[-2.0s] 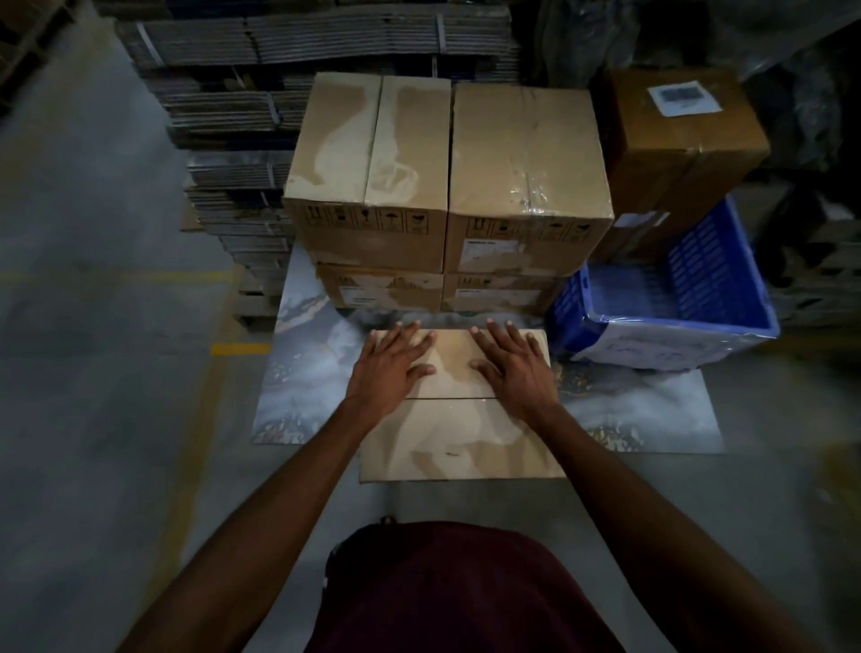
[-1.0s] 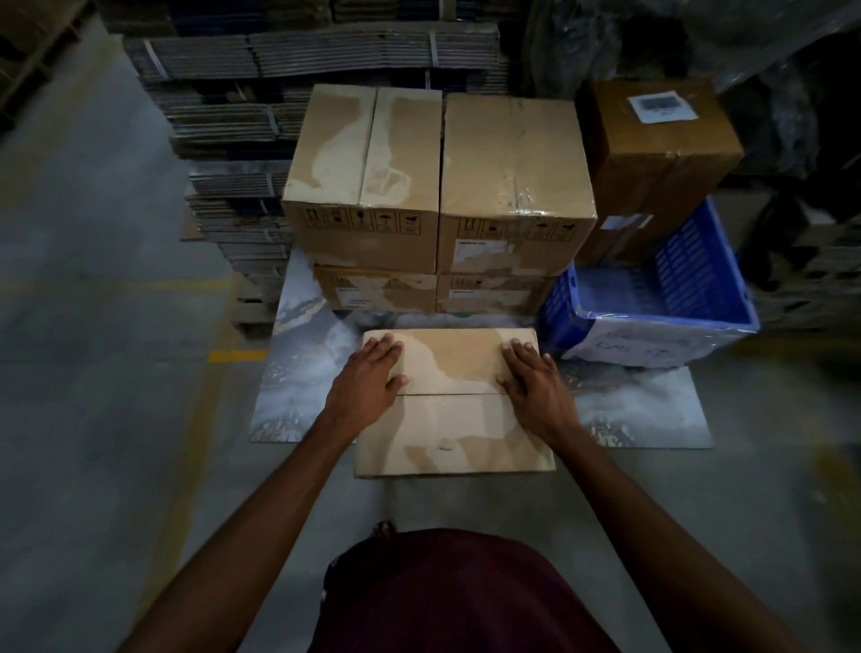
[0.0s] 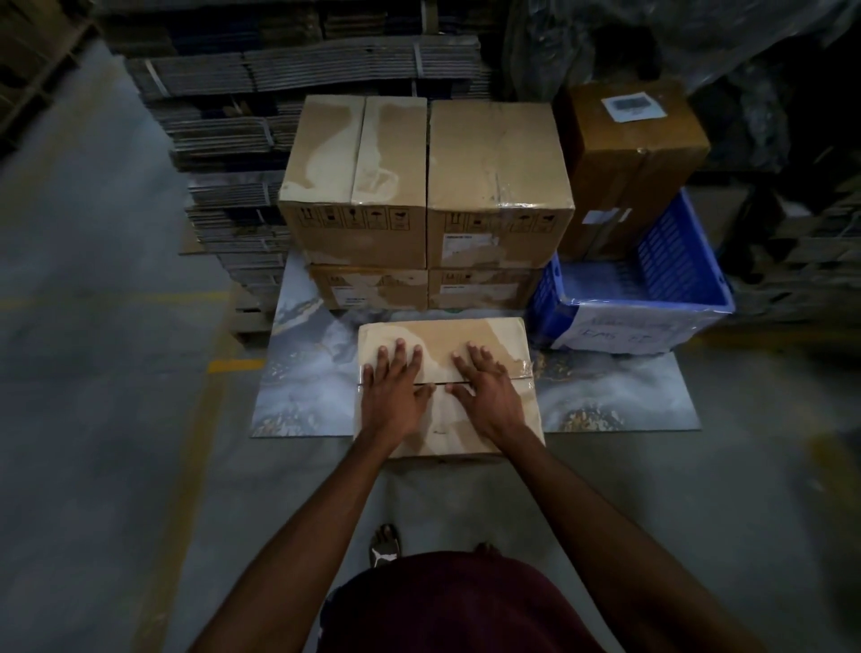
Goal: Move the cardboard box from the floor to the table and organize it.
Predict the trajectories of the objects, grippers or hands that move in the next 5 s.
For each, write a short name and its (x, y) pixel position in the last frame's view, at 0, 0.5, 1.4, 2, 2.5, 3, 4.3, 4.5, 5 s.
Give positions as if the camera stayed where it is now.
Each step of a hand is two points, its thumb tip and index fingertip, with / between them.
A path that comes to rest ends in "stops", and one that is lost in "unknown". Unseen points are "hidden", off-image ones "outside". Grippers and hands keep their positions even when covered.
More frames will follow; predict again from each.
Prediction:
torn cardboard box with barcode label: (447, 386) (446, 390) (446, 395) (449, 400) (447, 360) (445, 346) (448, 351) (449, 359) (449, 360)
left hand: (428, 383)/(414, 346) (434, 394)/(436, 364) (427, 450)/(412, 412) (406, 386)/(366, 338) (414, 327)/(373, 288) (432, 323)/(396, 293) (421, 343)/(396, 306) (421, 351)/(396, 314) (423, 352)/(398, 315)
right hand: (449, 384)/(457, 351) (447, 393)/(448, 367) (451, 445)/(463, 402) (496, 376)/(542, 328) (490, 321)/(520, 285) (477, 317)/(499, 287) (471, 340)/(497, 304) (472, 352)/(499, 312) (477, 345)/(508, 302)

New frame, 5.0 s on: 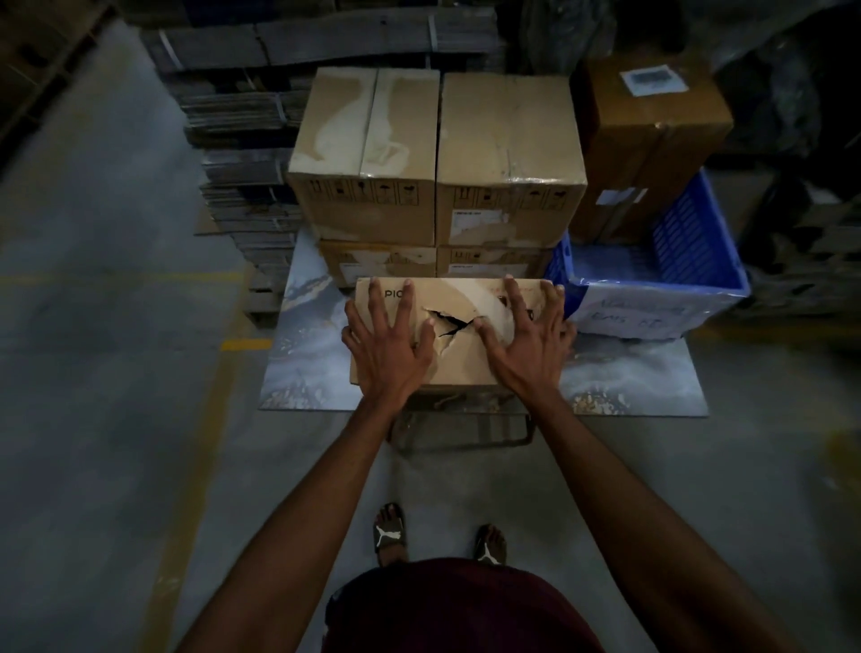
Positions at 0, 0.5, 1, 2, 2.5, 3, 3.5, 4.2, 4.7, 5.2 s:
torn cardboard box with barcode label: (453, 335) (412, 319) (355, 321) (447, 305) (456, 315) (453, 322) (456, 327) (457, 337) (459, 339) (465, 351)
left hand: (427, 326)/(404, 289) (509, 346)/(473, 290) (452, 318)/(415, 272) (411, 273)/(394, 253) (410, 303)/(393, 283) (403, 298)/(365, 267) (406, 301)/(398, 269) (413, 285)/(392, 247) (402, 309)/(394, 267) (416, 308)/(416, 268)
right hand: (482, 320)/(515, 278) (513, 269)/(542, 254) (499, 283)/(467, 283) (488, 285)/(520, 269) (488, 298)/(522, 275) (487, 299)/(505, 253) (509, 295)/(564, 260) (481, 295)/(481, 266) (518, 303)/(531, 278) (533, 308)/(534, 288)

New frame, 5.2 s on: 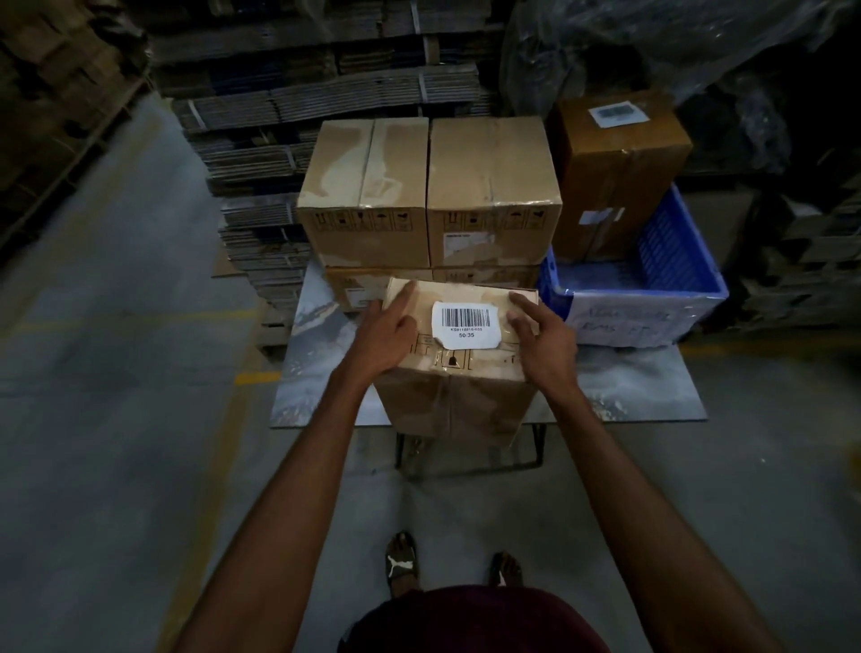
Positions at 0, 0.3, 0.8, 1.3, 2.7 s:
torn cardboard box with barcode label: (456, 354) (460, 359) (465, 388) (545, 401) (690, 203)
left hand: (409, 316)/(408, 281) (412, 328)/(412, 295) (427, 376)/(417, 338) (494, 394)/(487, 346) (649, 189)/(647, 163)
right hand: (515, 311)/(516, 294) (520, 317)/(517, 293) (518, 373)/(531, 332) (629, 396)/(650, 351) (751, 191)/(757, 162)

